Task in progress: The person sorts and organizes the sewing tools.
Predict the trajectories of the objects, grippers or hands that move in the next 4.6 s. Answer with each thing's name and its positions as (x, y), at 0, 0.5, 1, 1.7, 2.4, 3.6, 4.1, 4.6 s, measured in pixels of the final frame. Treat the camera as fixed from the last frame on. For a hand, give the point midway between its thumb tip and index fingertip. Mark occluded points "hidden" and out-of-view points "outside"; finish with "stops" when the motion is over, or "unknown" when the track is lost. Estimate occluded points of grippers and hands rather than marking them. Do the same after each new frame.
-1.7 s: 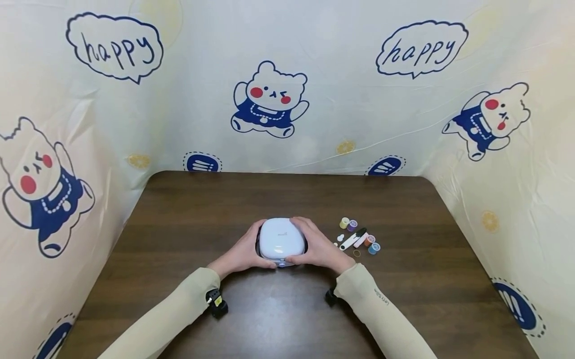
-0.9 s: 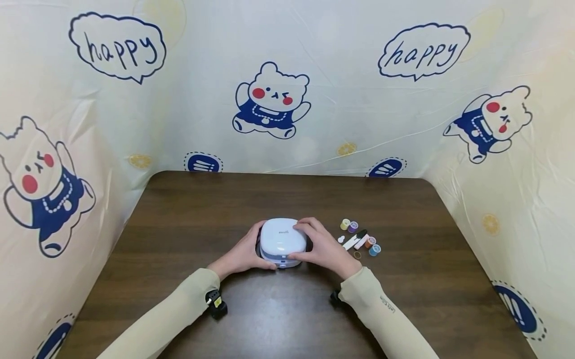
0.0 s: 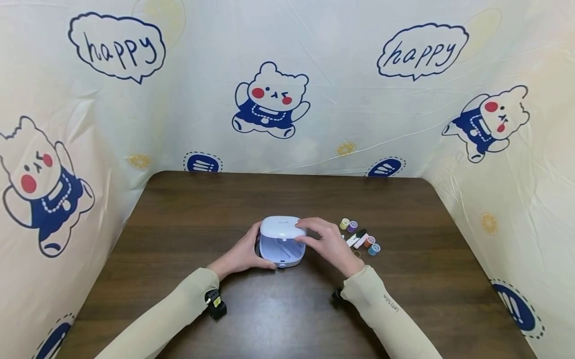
right hand: (287, 235) (291, 223) (293, 212) (296, 199) (296, 195) (296, 196) (297, 212) (287, 234)

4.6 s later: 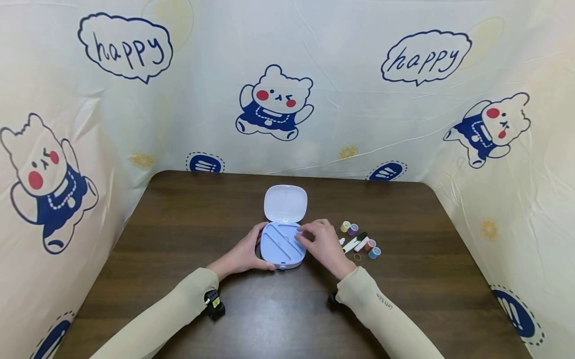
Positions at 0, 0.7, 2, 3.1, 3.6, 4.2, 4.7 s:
lavender plastic insert tray: (283, 243) (282, 244) (282, 242) (315, 234) (334, 228) (360, 221) (377, 219)
right hand: (288, 235) (281, 249) (282, 246) (315, 239) (333, 235) (359, 228) (377, 224)

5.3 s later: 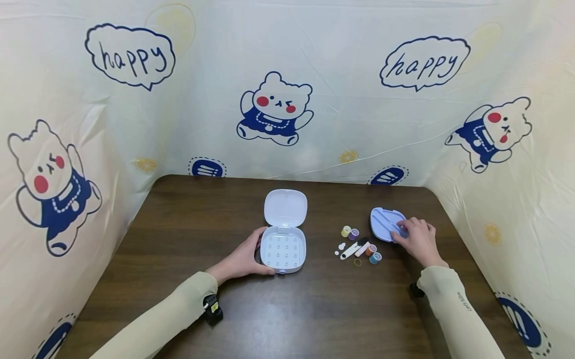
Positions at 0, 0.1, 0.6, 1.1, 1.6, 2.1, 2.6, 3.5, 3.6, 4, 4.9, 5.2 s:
right hand: (388, 231) (389, 231) (389, 232) (390, 233) (391, 233) (393, 233) (385, 243) (371, 258) stops

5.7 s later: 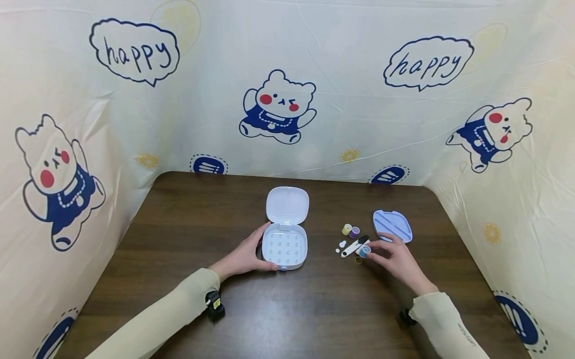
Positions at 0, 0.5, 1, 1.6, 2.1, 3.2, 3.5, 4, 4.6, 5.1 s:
blue thread spool: (364, 251) (352, 248) (340, 244) (326, 239) (316, 237) (299, 231) (293, 229) (289, 225) (291, 226) (294, 231)
right hand: (360, 252) (347, 249) (335, 244) (320, 240) (310, 237) (293, 231) (288, 230) (283, 226) (284, 227) (288, 232)

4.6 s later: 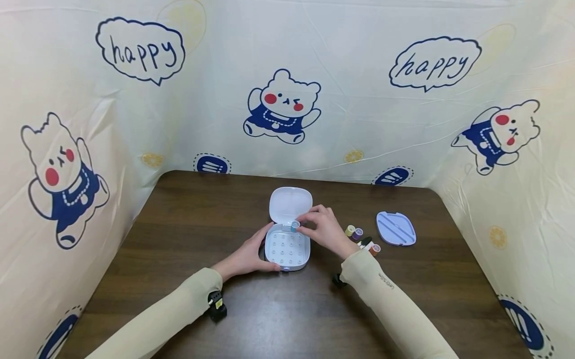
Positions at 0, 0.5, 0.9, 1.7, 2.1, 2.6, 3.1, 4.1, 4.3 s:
right hand: (288, 227) (291, 233) (291, 236) (291, 237) (291, 237) (295, 233) (310, 232) (342, 238) (348, 240)

